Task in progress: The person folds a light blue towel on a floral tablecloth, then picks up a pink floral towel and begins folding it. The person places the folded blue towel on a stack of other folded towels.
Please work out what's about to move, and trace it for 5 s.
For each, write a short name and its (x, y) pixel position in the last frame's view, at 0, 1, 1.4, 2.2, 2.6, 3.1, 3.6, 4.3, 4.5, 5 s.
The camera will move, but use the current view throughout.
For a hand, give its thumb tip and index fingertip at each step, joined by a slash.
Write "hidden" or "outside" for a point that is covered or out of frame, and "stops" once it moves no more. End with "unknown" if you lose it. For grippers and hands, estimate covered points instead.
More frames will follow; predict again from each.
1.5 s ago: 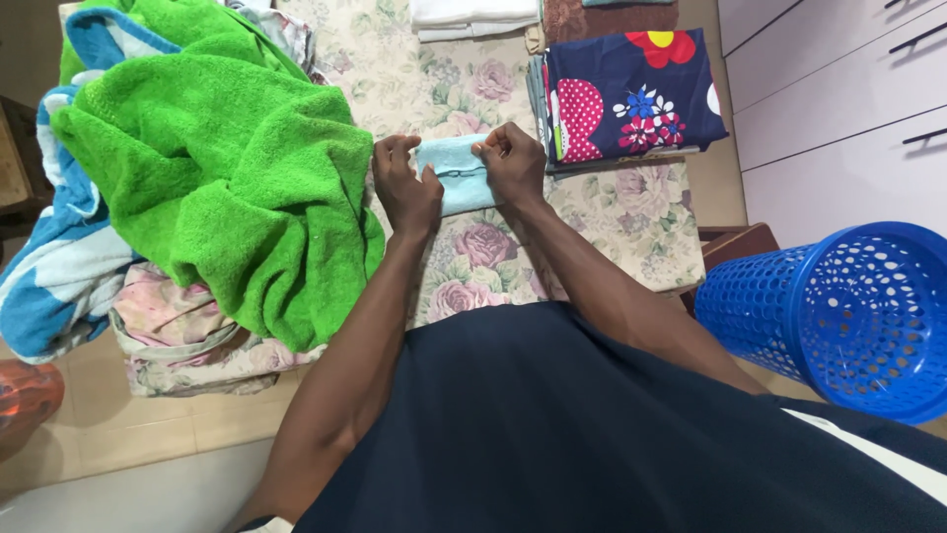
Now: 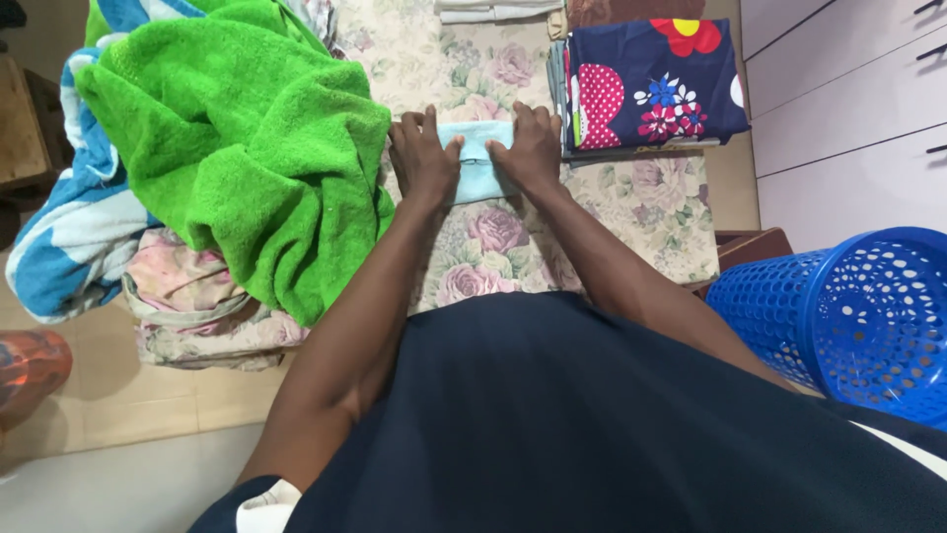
small light blue towel: (473, 160) (472, 192) (475, 210) (477, 195) (473, 194) (506, 153) (653, 1) outside outside outside
left hand: (460, 142)/(438, 113) (429, 200)/(441, 190) (455, 222)/(454, 200) (478, 215)/(471, 185) (470, 205)/(463, 175) (492, 139)/(489, 140) outside outside outside (640, 11)/(628, 10)
right hand: (491, 144)/(513, 111) (511, 195)/(500, 184) (500, 218)/(496, 198) (486, 197)/(482, 170) (483, 199)/(491, 170) (526, 154)/(528, 140) (690, 0)/outside outside outside outside/(652, 15)

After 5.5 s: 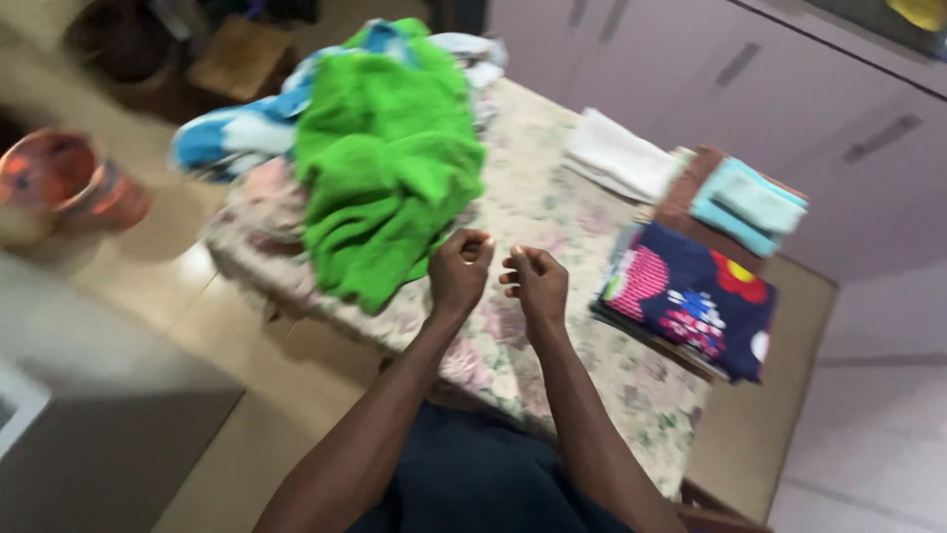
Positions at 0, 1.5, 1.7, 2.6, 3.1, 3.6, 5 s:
pink floral towel: (272, 201) (243, 193) (253, 211) (351, 352) (503, 321) (524, 295) (521, 263)
left hand: (492, 240)/(485, 238) (265, 220)/(266, 218) (270, 265)/(272, 262) (285, 341)/(319, 324) (432, 305)/(443, 300) (464, 228)/(518, 231) (464, 143)/(481, 160)
right hand: (517, 249)/(513, 250) (282, 220)/(288, 225) (278, 223)/(268, 229) (343, 353)/(367, 340) (500, 355)/(512, 341) (516, 335)/(550, 319) (568, 249)/(579, 245)

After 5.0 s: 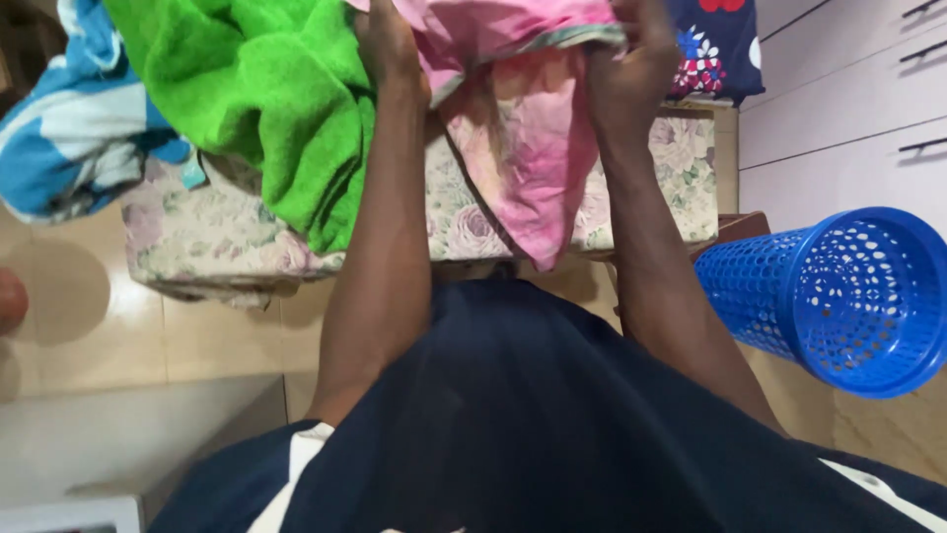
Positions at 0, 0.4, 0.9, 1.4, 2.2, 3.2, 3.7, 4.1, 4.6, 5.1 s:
pink floral towel: (511, 96) (484, 114) (492, 103) (483, 107) (497, 146) (537, 177) (537, 179) (505, 190) (517, 186) (517, 196)
fluffy green towel: (266, 89) (286, 125) (261, 135) (265, 160) stops
left hand: outside (370, 110)/(382, 114) (145, 114)/(219, 126) (384, 95)/(340, 72) (479, 126)/(479, 130) (479, 206)/(500, 171) (463, 208)/(462, 190) (485, 212)/(486, 200) (483, 201)/(462, 187) (519, 210)/(545, 208)
right hand: (594, 34)/(598, 26) (548, 120)/(535, 115) (553, 89)/(544, 70) (505, 86)/(500, 66) (518, 171)/(522, 171) (597, 190)/(563, 194) (626, 184)/(619, 165) (582, 196)/(589, 152) (524, 211)/(508, 199) (570, 195)/(565, 201)

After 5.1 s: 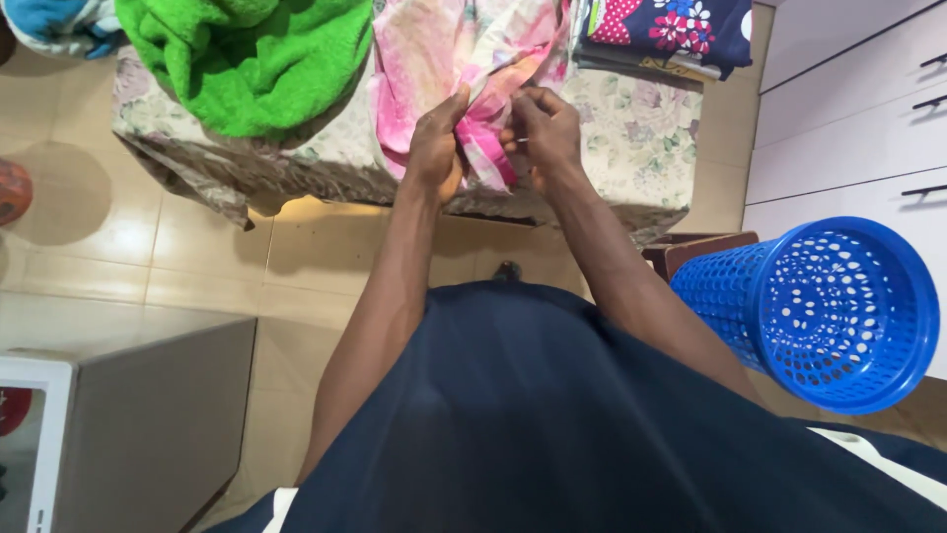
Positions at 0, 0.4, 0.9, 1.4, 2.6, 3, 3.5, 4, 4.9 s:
pink floral towel: (466, 81) (485, 65) (494, 62) (506, 67) (539, 76) (520, 92) (510, 89) (557, 69) (531, 66)
left hand: (463, 91)/(493, 99) (465, 69)/(488, 63) (456, 70)/(487, 63) (496, 80)/(477, 47) (516, 112)/(517, 88) (467, 17)/outside (450, 15)/(475, 43) outside/(517, 21) (460, 18)/(470, 12)
right hand: (520, 91)/(517, 101) (581, 79)/(568, 85) (585, 67)/(585, 75) (553, 47)/(552, 43) outside (547, 77)/(550, 61) (552, 68)/(545, 65) (597, 47)/(606, 22) (568, 58)/(570, 47)

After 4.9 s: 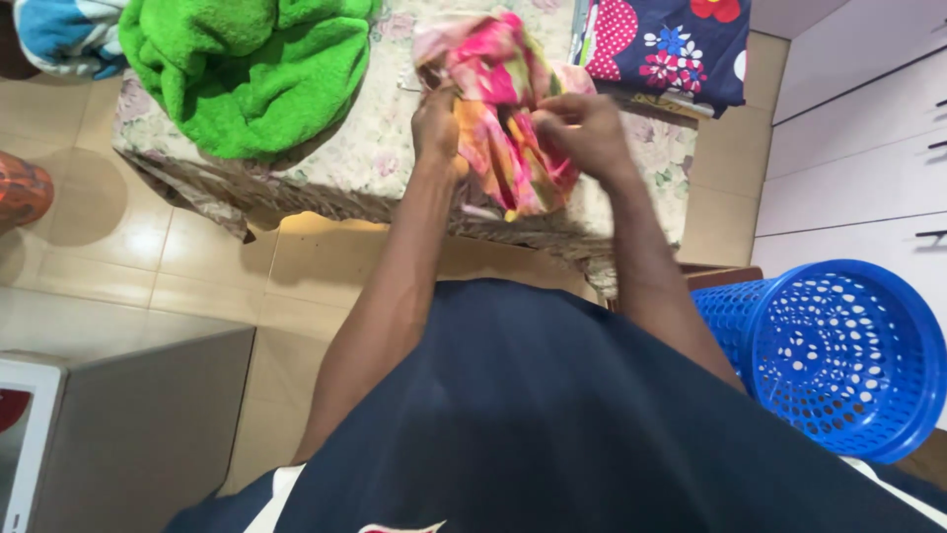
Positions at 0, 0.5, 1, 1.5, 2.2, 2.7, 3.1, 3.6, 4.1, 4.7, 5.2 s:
pink floral towel: (506, 116) (474, 94) (504, 70) (527, 124) (549, 88) (540, 96) (514, 137) (539, 102) (504, 101) (533, 38) (484, 56)
left hand: (440, 69)/(452, 63) (358, 34)/(372, 40) (522, 93)/(515, 89) (517, 132)/(523, 124) (509, 38)/(503, 32) (499, 15)/(498, 43) (522, 91)/(514, 111) (497, 126)/(502, 107) (495, 97)/(503, 74) outside (501, 58)/(505, 65)
right hand: (537, 112)/(541, 100) (557, 66)/(562, 67) (595, 40)/(592, 54) (660, 15)/(648, 38) outside/(660, 29) (680, 4)/(671, 39) (538, 90)/(546, 94) (655, 6)/(628, 18) (531, 69)/(533, 68) (661, 12)/(654, 8) (554, 63)/(553, 71)

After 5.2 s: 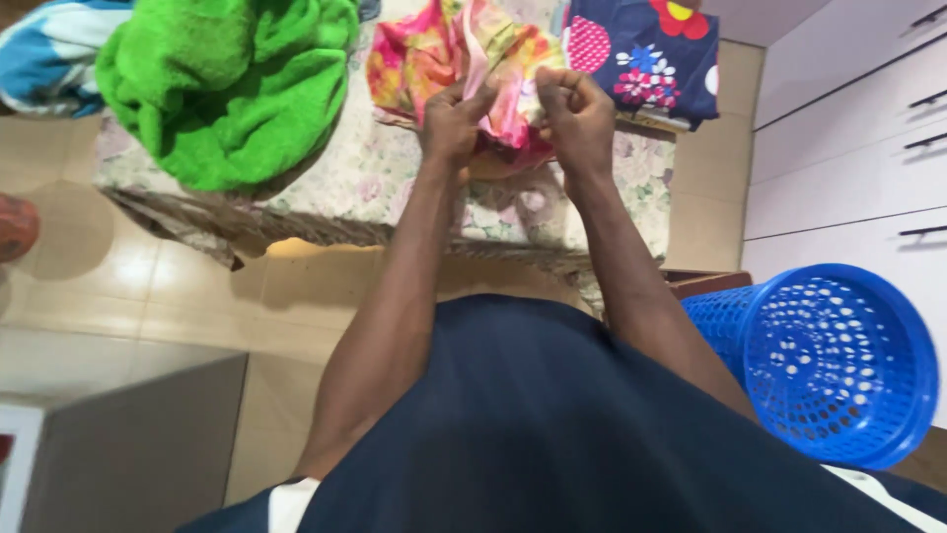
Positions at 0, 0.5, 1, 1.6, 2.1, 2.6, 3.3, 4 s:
pink floral towel: (473, 77) (486, 79) (486, 103) (480, 105) (484, 98) (491, 92) (495, 98) (461, 119)
left hand: (490, 79)/(495, 84) (487, 76)/(510, 71) (473, 89)/(493, 87) (498, 91)/(487, 93) (538, 101)/(536, 114) (533, 78)/(547, 86) (494, 77)/(504, 88) (303, 124)/(343, 95)
right hand: (543, 85)/(543, 92) (535, 85)/(537, 92) (553, 89)/(543, 96) (557, 97)/(549, 75) (571, 92)/(571, 93) (550, 100)/(555, 88) (588, 111)/(580, 114) (525, 171)/(522, 169)

